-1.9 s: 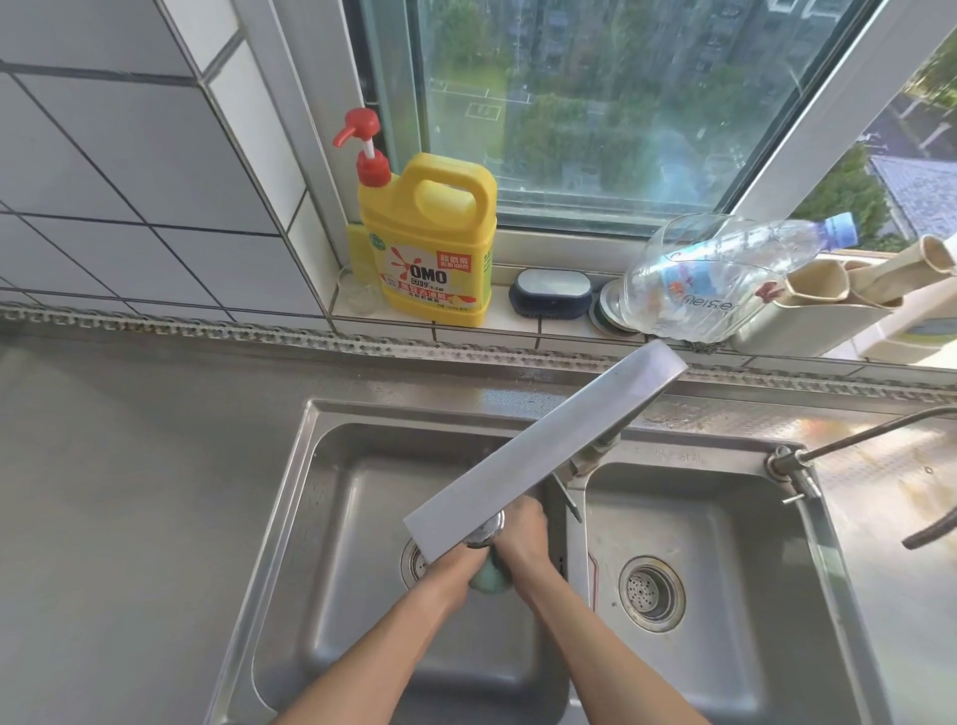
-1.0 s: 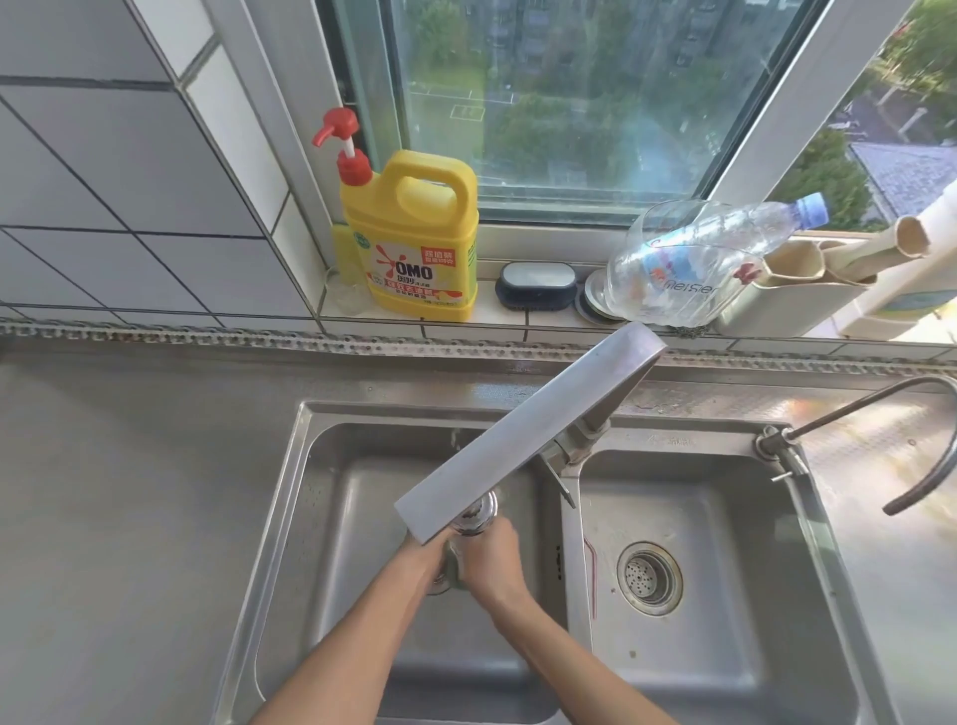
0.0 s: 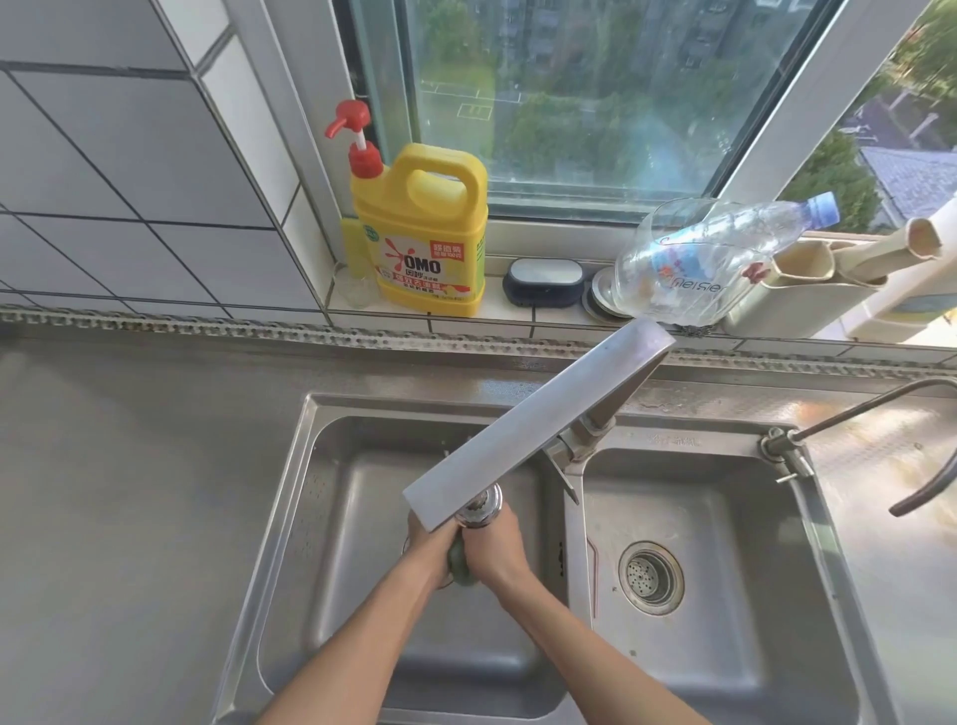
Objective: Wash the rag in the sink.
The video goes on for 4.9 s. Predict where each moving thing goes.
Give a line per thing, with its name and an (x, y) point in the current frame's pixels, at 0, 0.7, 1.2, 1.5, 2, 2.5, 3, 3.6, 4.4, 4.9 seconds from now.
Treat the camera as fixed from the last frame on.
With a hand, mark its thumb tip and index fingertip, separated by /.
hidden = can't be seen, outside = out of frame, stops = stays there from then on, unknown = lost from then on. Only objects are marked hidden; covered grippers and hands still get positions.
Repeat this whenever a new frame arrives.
green and pink rag: (459, 559) (493, 560) (477, 549) (468, 544) (460, 553) (457, 554) (471, 557) (492, 562) (446, 567) (482, 561)
left hand: (464, 511)/(462, 496) (482, 544)/(491, 530) (449, 494)/(459, 513) (461, 498)/(469, 506) (464, 505)/(459, 503) (464, 494)/(461, 491) (473, 500)/(473, 498) (468, 572)/(477, 534) (457, 510)/(454, 513) (479, 502)/(477, 507)
right hand: (480, 477)/(476, 477) (475, 503)/(470, 524) (493, 497)/(471, 526) (475, 512)/(482, 504) (462, 508)/(466, 516) (461, 510)/(453, 507) (473, 502)/(465, 510) (460, 524)/(472, 550) (451, 513)/(458, 542) (486, 492)/(484, 518)

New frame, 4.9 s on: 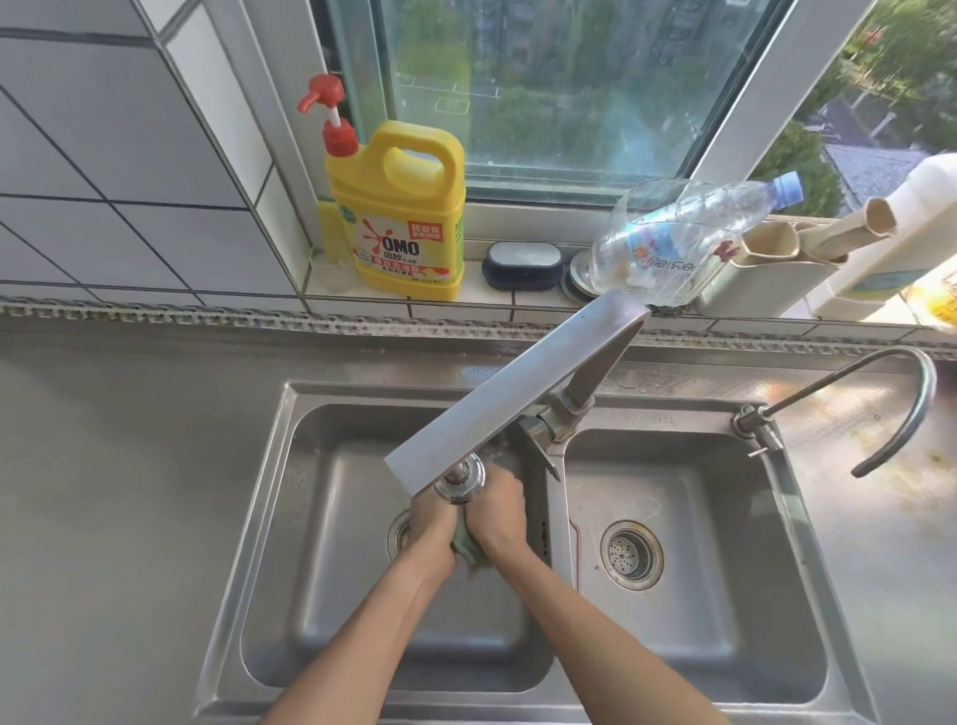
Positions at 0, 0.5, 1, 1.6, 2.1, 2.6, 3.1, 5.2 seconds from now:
green and pink rag: (467, 541) (445, 550) (448, 570) (417, 598) (446, 597) (402, 642) (414, 589) (427, 602)
left hand: (462, 484)/(460, 488) (453, 483)/(450, 487) (443, 502)/(478, 529) (401, 529)/(442, 561) (412, 544)/(457, 554) (414, 546)/(440, 521) (421, 537)/(442, 526) unknown
right hand: (469, 474)/(468, 498) (454, 501)/(453, 513) (451, 534)/(464, 552) (569, 455)/(579, 464) (417, 594)/(421, 605) (373, 649)/(346, 678) (416, 609)/(420, 616) (416, 625)/(425, 637)

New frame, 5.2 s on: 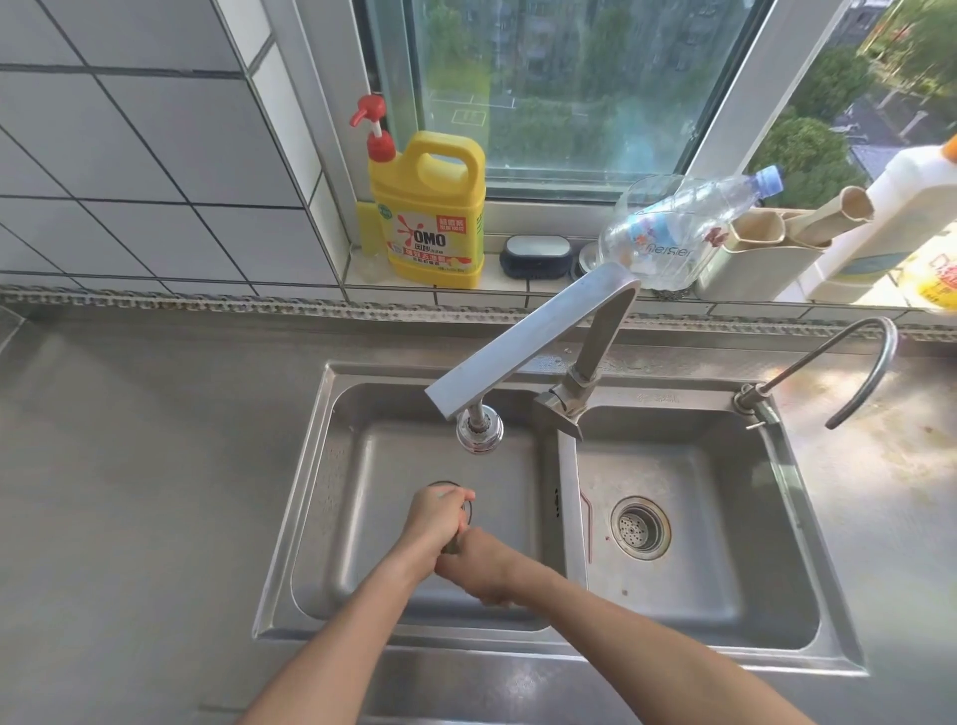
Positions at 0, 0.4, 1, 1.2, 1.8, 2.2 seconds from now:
green and pink rag: (453, 543) (455, 558) (484, 515) (485, 530) (491, 508) (493, 520)
right hand: (444, 561)/(452, 572) (459, 556)/(464, 568) (459, 544)/(486, 552) (487, 531)/(501, 559) (520, 497)/(519, 526) (505, 499)/(512, 490)

